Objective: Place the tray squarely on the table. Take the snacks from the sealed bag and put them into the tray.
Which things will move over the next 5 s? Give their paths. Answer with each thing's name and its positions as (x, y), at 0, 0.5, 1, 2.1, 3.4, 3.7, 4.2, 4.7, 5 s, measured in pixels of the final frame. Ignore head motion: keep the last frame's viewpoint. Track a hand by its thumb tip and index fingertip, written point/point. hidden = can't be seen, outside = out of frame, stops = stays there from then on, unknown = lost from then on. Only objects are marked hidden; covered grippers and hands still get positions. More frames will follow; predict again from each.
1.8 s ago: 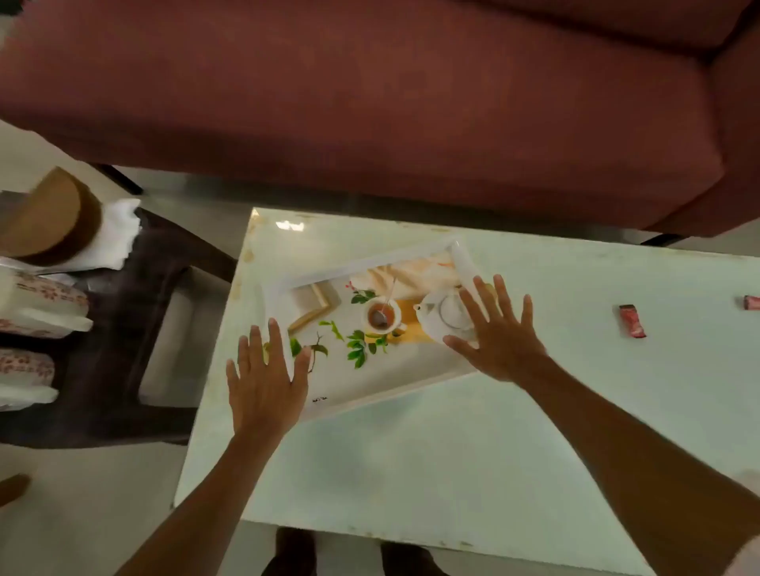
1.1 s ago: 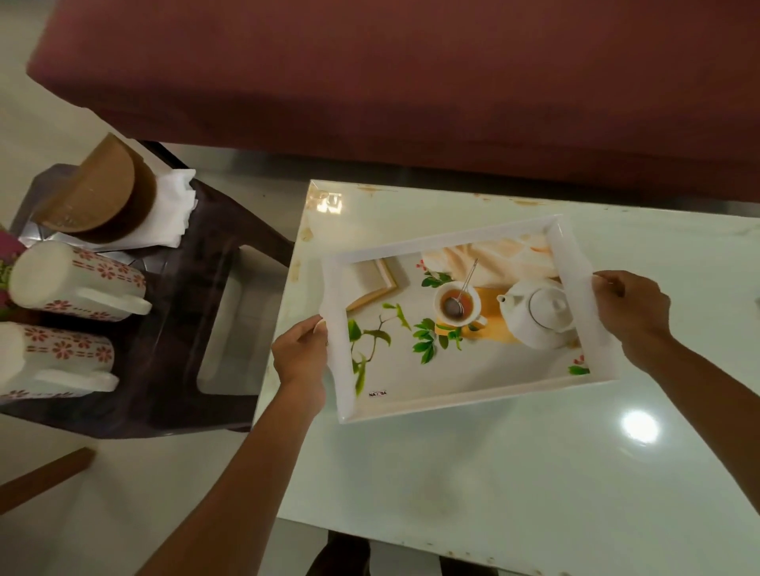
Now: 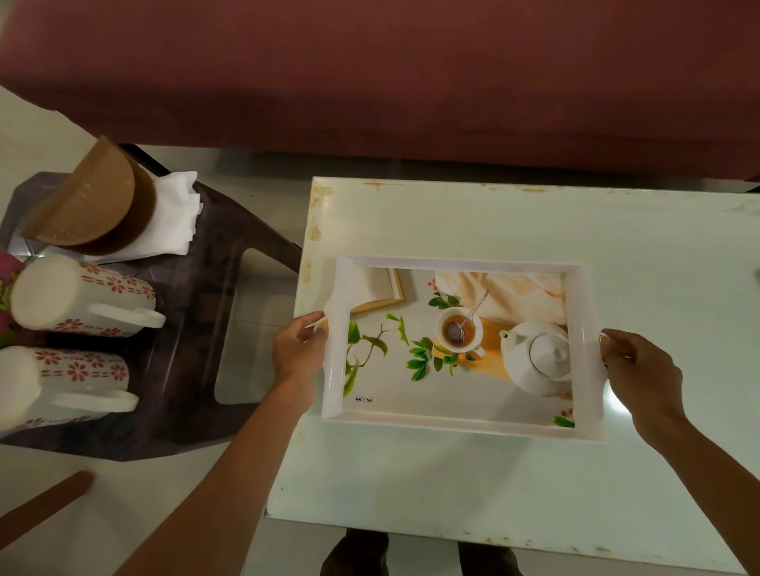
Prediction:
white printed serving tray: (461, 347) (422, 348) stops
clear zip bag with blue seal: (7, 291) (7, 291) (7, 291) outside (512, 343) (475, 340) (475, 331) (461, 331) (456, 330)
left hand: (322, 322)/(322, 312) (288, 390)/(287, 362) outside unknown
right hand: (608, 341)/(602, 334) (513, 339)/(514, 307) outside unknown

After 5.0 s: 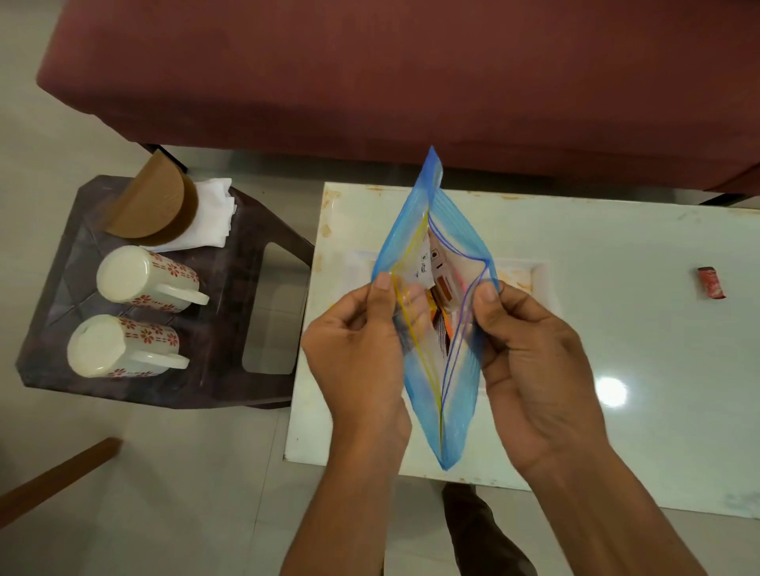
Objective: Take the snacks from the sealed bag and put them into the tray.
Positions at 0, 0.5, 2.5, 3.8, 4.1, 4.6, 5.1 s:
clear zip bag with blue seal: (437, 309) (396, 298) (351, 340) (377, 340) (374, 349) (361, 360) (346, 362)
orange Kurkure snack packet: hidden hidden hidden (559, 287) (538, 291) stops
left hand: (389, 277)/(405, 280) (283, 276)/(297, 277) (294, 315)/(310, 301) (315, 335)/(343, 311) (317, 335)/(346, 316) (320, 364)/(337, 345) (288, 367)/(306, 354)
right hand: (479, 289)/(463, 278) (511, 277)/(489, 282) unknown

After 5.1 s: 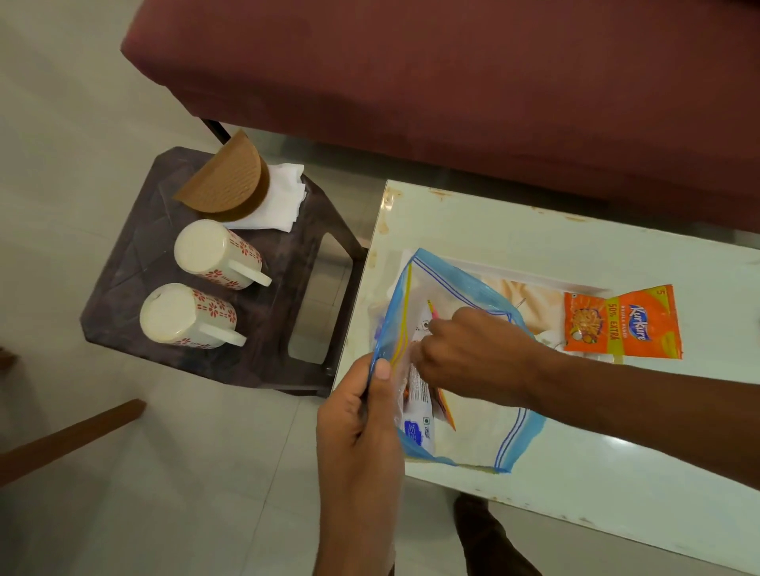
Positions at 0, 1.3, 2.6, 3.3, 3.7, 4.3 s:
clear zip bag with blue seal: (451, 368) (444, 343) (474, 366) (449, 369) (434, 364) (432, 364)
pink snack packet: hidden (746, 329) (642, 401) stops
orange Kurkure snack packet: hidden hidden hidden hidden (431, 341) (644, 322)
left hand: (390, 365)/(406, 354) (375, 333)/(397, 313) (408, 353)/(433, 328) (396, 357)/(423, 337) (380, 352)/(404, 340) (361, 357)/(386, 339)
right hand: (452, 356)/(455, 363) outside (727, 363)/(728, 351) (436, 411)/(418, 397) (448, 418)/(438, 420) outside/(742, 263)

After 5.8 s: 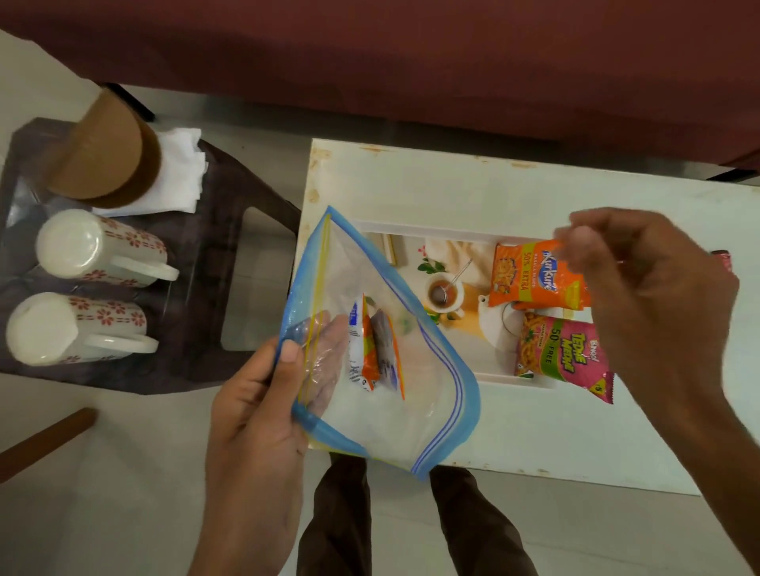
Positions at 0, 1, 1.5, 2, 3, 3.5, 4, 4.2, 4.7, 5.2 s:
clear zip bag with blue seal: (378, 350) (373, 376) (371, 369) (370, 362) (404, 380) (458, 401) (441, 416) (393, 407) (367, 396) (371, 393)
orange Kurkure snack packet: hidden (373, 384) (466, 360) (623, 319) (569, 380) stops
orange Kurkure snack packet: hidden hidden hidden (379, 341) (398, 364) (410, 400) (383, 418) (364, 442) (556, 351) (557, 321)
left hand: (295, 342)/(325, 313) (302, 373)/(337, 346) unknown
right hand: (587, 224)/(575, 217) (390, 399)/(388, 411) unknown

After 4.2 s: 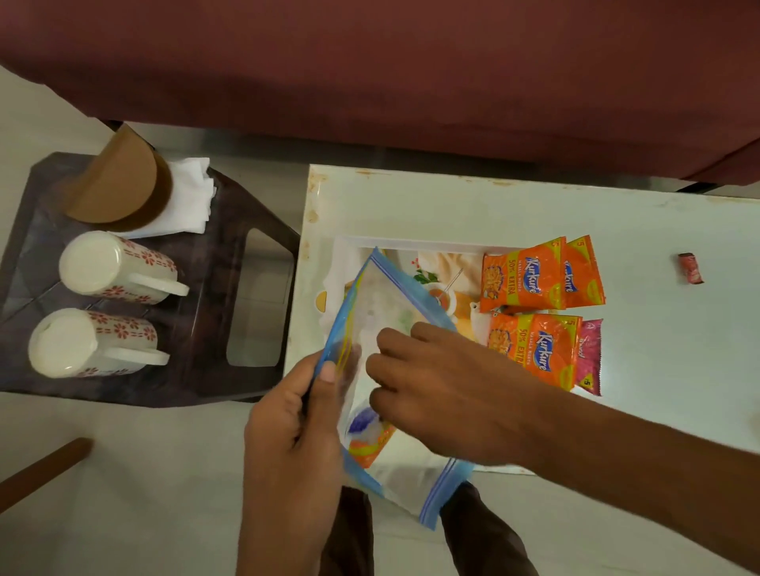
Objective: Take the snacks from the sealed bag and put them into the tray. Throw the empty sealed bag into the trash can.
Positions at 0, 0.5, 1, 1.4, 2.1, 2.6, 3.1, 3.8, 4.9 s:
clear zip bag with blue seal: (398, 386) (381, 374) (392, 372) (393, 401) (407, 402) (560, 345) (675, 384) outside outside
orange Kurkure snack packet: (370, 431) (531, 321) (541, 317) (506, 331) (500, 334) stops
left hand: (334, 366)/(356, 345) (300, 378)/(327, 350) (303, 367)/(319, 344) (307, 390)/(334, 367) (322, 384)/(344, 358) (469, 392)/(462, 349) (587, 393)/(508, 354) (718, 442)/(708, 405) outside
right hand: (409, 400)/(414, 411) (604, 283)/(601, 292) (586, 299)/(593, 317) (530, 316)/(540, 331) (562, 332)/(569, 332) (545, 402)/(539, 388) (637, 430)/(639, 391) outside outside

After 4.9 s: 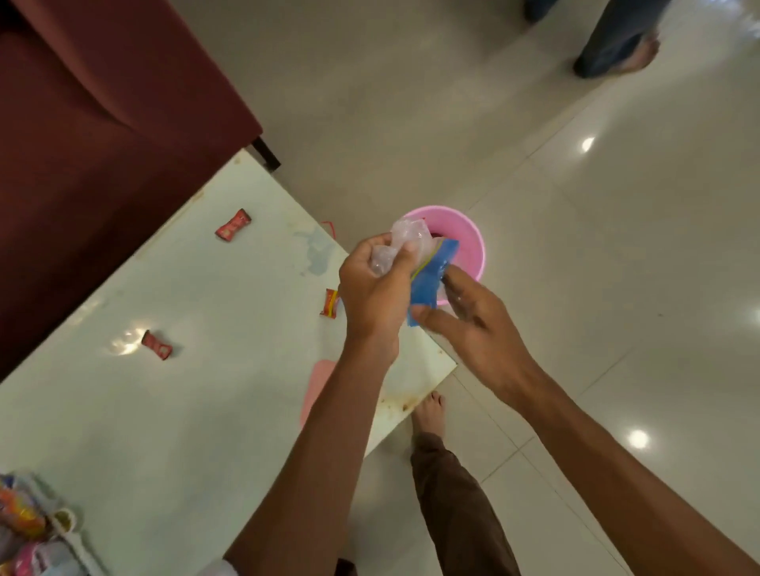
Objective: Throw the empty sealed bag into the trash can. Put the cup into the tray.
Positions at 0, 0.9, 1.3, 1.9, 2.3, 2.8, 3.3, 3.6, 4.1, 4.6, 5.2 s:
clear zip bag with blue seal: (416, 261) (415, 258) (405, 263) (270, 365) hidden hidden hidden hidden hidden hidden hidden
left hand: (412, 245)/(406, 244) (354, 261)/(356, 248) (315, 316)/(318, 300) (99, 562)/(99, 523) outside outside outside outside outside outside outside
right hand: (412, 306)/(416, 275) (435, 265)/(429, 256) (415, 275)/(412, 266) (216, 453)/(207, 393) outside outside outside outside outside outside outside

